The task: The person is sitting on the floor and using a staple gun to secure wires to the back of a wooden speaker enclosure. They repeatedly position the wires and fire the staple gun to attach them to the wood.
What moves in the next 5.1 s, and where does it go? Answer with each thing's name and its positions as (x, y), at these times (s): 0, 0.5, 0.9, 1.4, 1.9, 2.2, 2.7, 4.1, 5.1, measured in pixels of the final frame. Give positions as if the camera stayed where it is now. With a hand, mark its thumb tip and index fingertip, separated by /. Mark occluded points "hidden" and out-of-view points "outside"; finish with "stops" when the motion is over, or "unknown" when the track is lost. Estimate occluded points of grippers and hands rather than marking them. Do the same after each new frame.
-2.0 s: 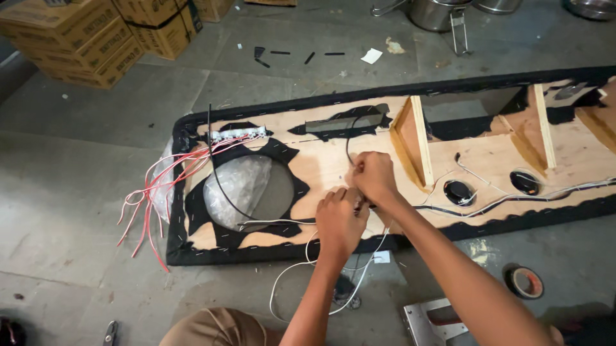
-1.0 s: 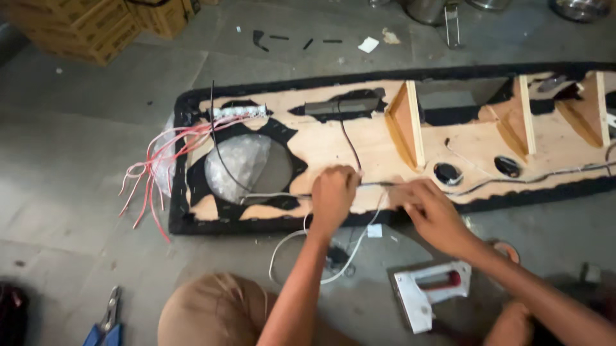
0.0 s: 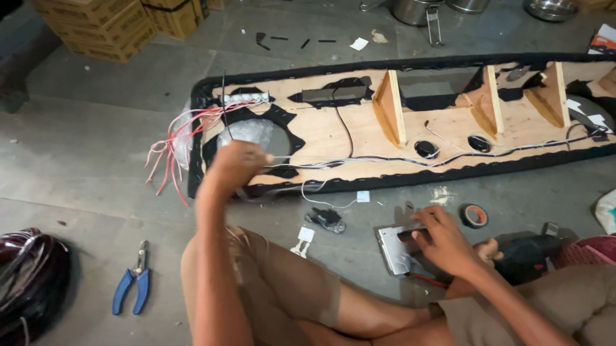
silver staple gun with red handle: (402, 248) (398, 249) (392, 245) (396, 235) (395, 232) (394, 234) (395, 229) (367, 153) (351, 158)
long white wire: (274, 160) (199, 154) (198, 181) (204, 171) (203, 176) (203, 177) (206, 178) (198, 181) (199, 181)
black and white wire pair: (294, 166) (294, 166) (278, 165) (273, 164) stops
left hand: (266, 161)/(263, 166) (207, 153)/(169, 139) (332, 165)/(327, 155) (325, 154)/(329, 156) (315, 164)/(321, 165) (316, 166)/(326, 164) (317, 168)/(331, 164) (317, 167)/(329, 165) (313, 163)/(319, 164)
right hand: (416, 235)/(414, 216) (414, 238)/(412, 219) (398, 270)/(393, 220) (403, 274)/(384, 220) (405, 275)/(387, 220) (411, 255)/(380, 226) (423, 257)/(390, 223) (371, 166)/(376, 156) (365, 166)/(363, 160)

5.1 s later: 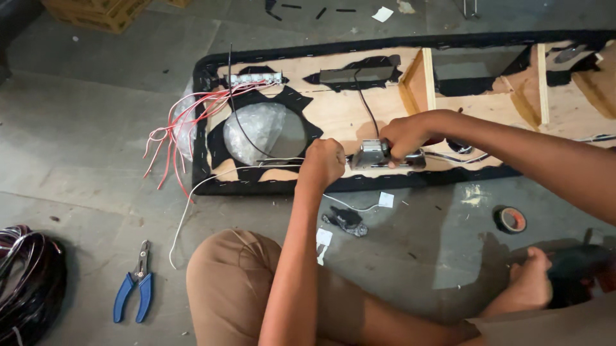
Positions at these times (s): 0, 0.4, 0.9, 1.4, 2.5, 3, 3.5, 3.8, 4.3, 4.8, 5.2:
silver staple gun with red handle: (383, 157) (383, 157) (379, 156) (386, 182) (416, 239) (418, 239) (418, 244) (426, 242) stops
black and white wire pair: (288, 160) (290, 160) (288, 159) (283, 160) (307, 144) (294, 122) (300, 118) (302, 116) (304, 133) (295, 143) (305, 152)
left hand: (336, 160)/(343, 160) (336, 155)/(342, 157) (337, 153)/(340, 156) (335, 154)/(334, 153) (297, 137)/(291, 135) (274, 118)/(275, 105) (284, 109)/(285, 100) (287, 108)/(289, 102) (293, 122)/(302, 120) (269, 128)/(267, 123) (275, 135)/(275, 129)
right hand: (397, 166)/(394, 158) (394, 167)/(406, 158) (384, 171)/(388, 161) (408, 202)/(403, 186) (415, 284)/(409, 234) (418, 285)/(410, 234) (413, 278)/(407, 237) (399, 152)/(398, 144) (374, 184)/(374, 173) (374, 180)/(374, 163) (372, 153)/(376, 153)

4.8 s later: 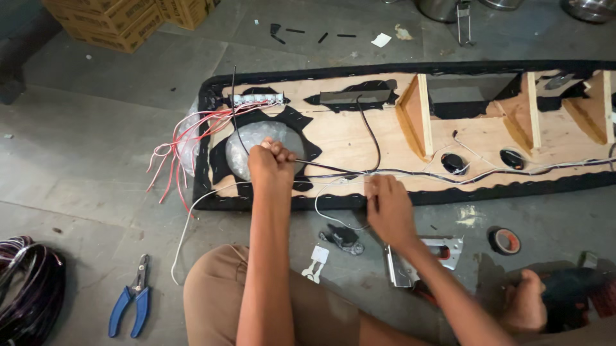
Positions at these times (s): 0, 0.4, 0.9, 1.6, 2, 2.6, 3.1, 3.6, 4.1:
short black wire: (371, 133) (371, 133) (371, 133) (371, 133) (371, 133) (396, 131) (421, 141) stops
black and white wire pair: (295, 160) (305, 169) (312, 172) (336, 176) (296, 175) (297, 176) (298, 172) (297, 167) (299, 145)
left hand: (271, 144)/(269, 139) (276, 151)/(277, 145) (285, 152)/(285, 148) (316, 146)/(319, 149) (260, 163)/(261, 162) (247, 167)/(253, 168) (242, 171)/(248, 168) (253, 146)/(256, 151) (279, 119)/(279, 124)
right hand: (372, 197)/(372, 180) (370, 171)/(374, 170) (365, 173)/(372, 173) (364, 175)/(374, 175) (377, 168)/(379, 164) (380, 170)/(381, 166) (376, 173)/(379, 168) (373, 172)/(374, 160) (366, 171)/(371, 165)

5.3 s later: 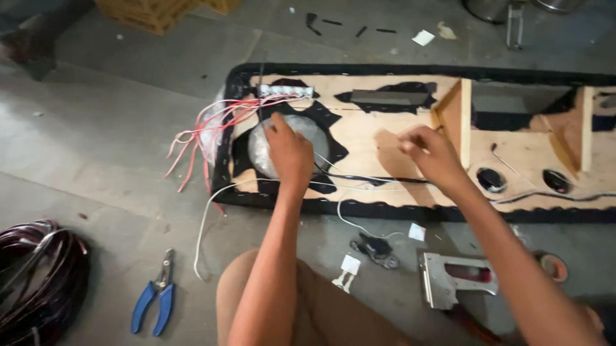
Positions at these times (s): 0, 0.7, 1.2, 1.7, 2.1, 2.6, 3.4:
silver staple gun with red handle: (454, 279) (467, 281) (459, 266) (461, 276) stops
short black wire: (459, 161) (459, 161) (459, 161) (459, 161) (448, 152) (450, 155) hidden
long black wire: (263, 130) (268, 128) (264, 131) (263, 132) (265, 137) (269, 139) (362, 124)
black and white wire pair: (321, 163) (312, 158) (308, 156) (310, 156) (315, 153) (314, 155) (316, 161)
left hand: (295, 134)/(284, 120) (355, 180)/(360, 176) (355, 177)/(358, 178) (355, 172)/(356, 176) (372, 180)/(373, 177) (377, 179)/(376, 175) (384, 179)/(378, 173)
right hand: (404, 143)/(403, 140) (468, 319)/(453, 266) (474, 290)/(453, 250) (455, 255)/(460, 234) (442, 178)/(450, 163) (336, 136)/(332, 131) (354, 92)/(350, 100)

